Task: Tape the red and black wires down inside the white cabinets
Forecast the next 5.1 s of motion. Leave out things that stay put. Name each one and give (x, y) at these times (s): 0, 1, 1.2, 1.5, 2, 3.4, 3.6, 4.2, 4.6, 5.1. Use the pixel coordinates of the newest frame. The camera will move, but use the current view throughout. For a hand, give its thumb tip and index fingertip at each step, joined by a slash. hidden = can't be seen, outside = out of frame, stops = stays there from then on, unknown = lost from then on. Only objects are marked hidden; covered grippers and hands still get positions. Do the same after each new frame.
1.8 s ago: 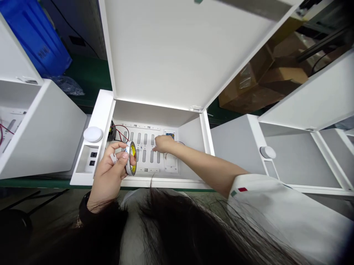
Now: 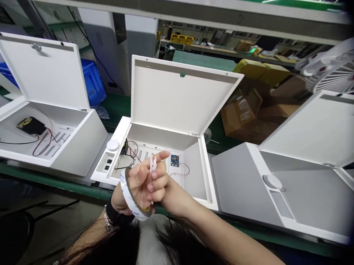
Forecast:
roll of double-sided tape: (136, 194) (93, 209) (88, 214) (100, 196) (106, 180) (105, 180) stops
bunch of white plastic strips: (153, 165) (94, 178) (93, 180) (100, 173) (110, 157) stops
left hand: (146, 170)/(168, 155) (102, 185)/(94, 166) (105, 189)/(92, 167) (115, 172)/(104, 166) (118, 153)/(113, 153) stops

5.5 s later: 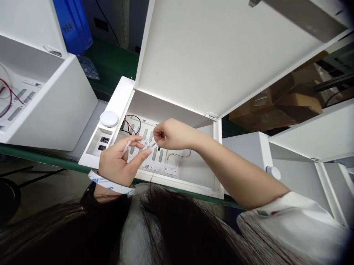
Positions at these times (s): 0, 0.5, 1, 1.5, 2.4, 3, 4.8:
roll of double-sided tape: (111, 184) (108, 179) (103, 179) (103, 179) (102, 178) (102, 178) (88, 180)
bunch of white plastic strips: (126, 147) (123, 148) (112, 146) (109, 147) (109, 147) (108, 147) (87, 150)
small piece of blue-printed tape backing: (148, 144) (140, 143) (131, 138) (130, 137) (130, 137) (130, 136) (117, 137)
left hand: (147, 149)/(141, 139) (142, 144)/(138, 141) (133, 139)/(134, 134) (130, 139)/(132, 135) (130, 139)/(132, 135) (129, 140)/(131, 135) (114, 136)/(114, 134)
right hand: (162, 143)/(160, 145) (144, 142)/(142, 143) (151, 141)/(149, 140) (148, 141)/(147, 141) (148, 141)/(146, 141) (150, 144)/(148, 144) (134, 136)/(133, 137)

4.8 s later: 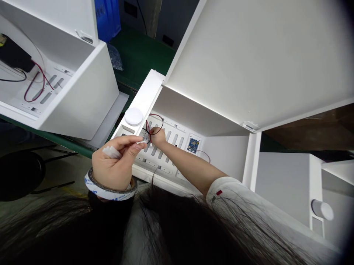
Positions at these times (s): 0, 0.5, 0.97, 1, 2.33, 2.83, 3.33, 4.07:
roll of double-sided tape: (111, 188) (111, 189) (111, 188) (111, 189) (116, 196) (117, 198) (116, 199) (114, 197)
bunch of white plastic strips: (112, 152) (112, 153) (111, 152) (111, 152) (116, 157) (116, 158) stops
small piece of blue-printed tape backing: (143, 141) (143, 142) (141, 142) (141, 141) (148, 148) (148, 149) (148, 150) (144, 147)
left hand: (141, 140)/(141, 138) (140, 141)/(139, 139) (141, 140)/(138, 138) (140, 140)/(138, 138) (147, 148)/(141, 145) (147, 147)/(142, 146) (147, 148)/(142, 147) (145, 149)/(140, 139)

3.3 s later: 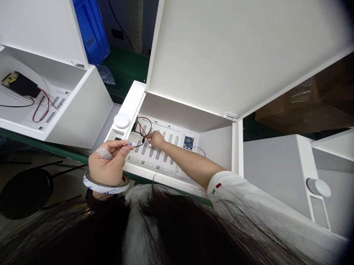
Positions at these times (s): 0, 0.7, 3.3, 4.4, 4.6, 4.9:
roll of double-sided tape: (106, 185) (105, 184) (185, 220) (102, 177) (105, 179) (99, 190)
bunch of white plastic strips: (105, 153) (103, 153) (193, 155) (121, 131) (127, 134) (118, 137)
left hand: (130, 143)/(127, 143) (129, 143)/(125, 137) (212, 169)/(190, 152) (128, 134)/(121, 129) (131, 136)/(126, 132) (124, 137)/(120, 132)
right hand: (152, 142)/(146, 136) (162, 140)/(156, 136) outside (174, 124)/(168, 126) (162, 135)/(158, 135) (149, 138)/(145, 140)

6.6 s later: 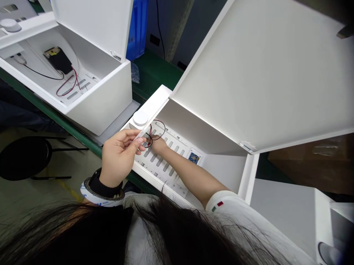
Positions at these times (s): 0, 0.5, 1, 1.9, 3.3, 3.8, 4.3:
bunch of white plastic strips: (141, 135) (142, 133) (143, 133) (143, 136) (141, 134) (150, 141) (146, 140)
left hand: (145, 137)/(144, 132) (145, 138)/(143, 132) (146, 138)/(145, 133) (145, 139)/(145, 134) (146, 138)/(145, 132) (156, 144)/(154, 139) (155, 143)/(151, 141)
right hand: (148, 139)/(149, 141) (157, 146)/(156, 146) (152, 142)/(151, 140) (153, 141)/(150, 139) (168, 145)/(162, 141) (164, 133)/(159, 128) (159, 146)/(157, 147)

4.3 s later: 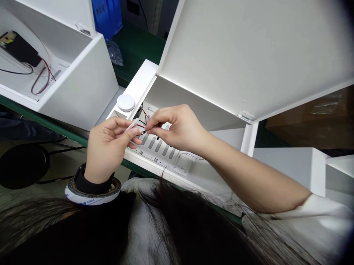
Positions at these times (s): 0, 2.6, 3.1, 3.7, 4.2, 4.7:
roll of double-sided tape: (92, 192) (84, 182) (85, 182) stops
bunch of white plastic strips: (132, 126) (115, 125) stops
left hand: (141, 127)/(138, 126) (123, 121)/(124, 118) (124, 122)/(125, 119) stops
right hand: (147, 130)/(146, 132) (149, 134)/(146, 134) (145, 132)/(144, 133) (138, 127)/(140, 131) (146, 133)/(147, 133) (153, 136)/(152, 137)

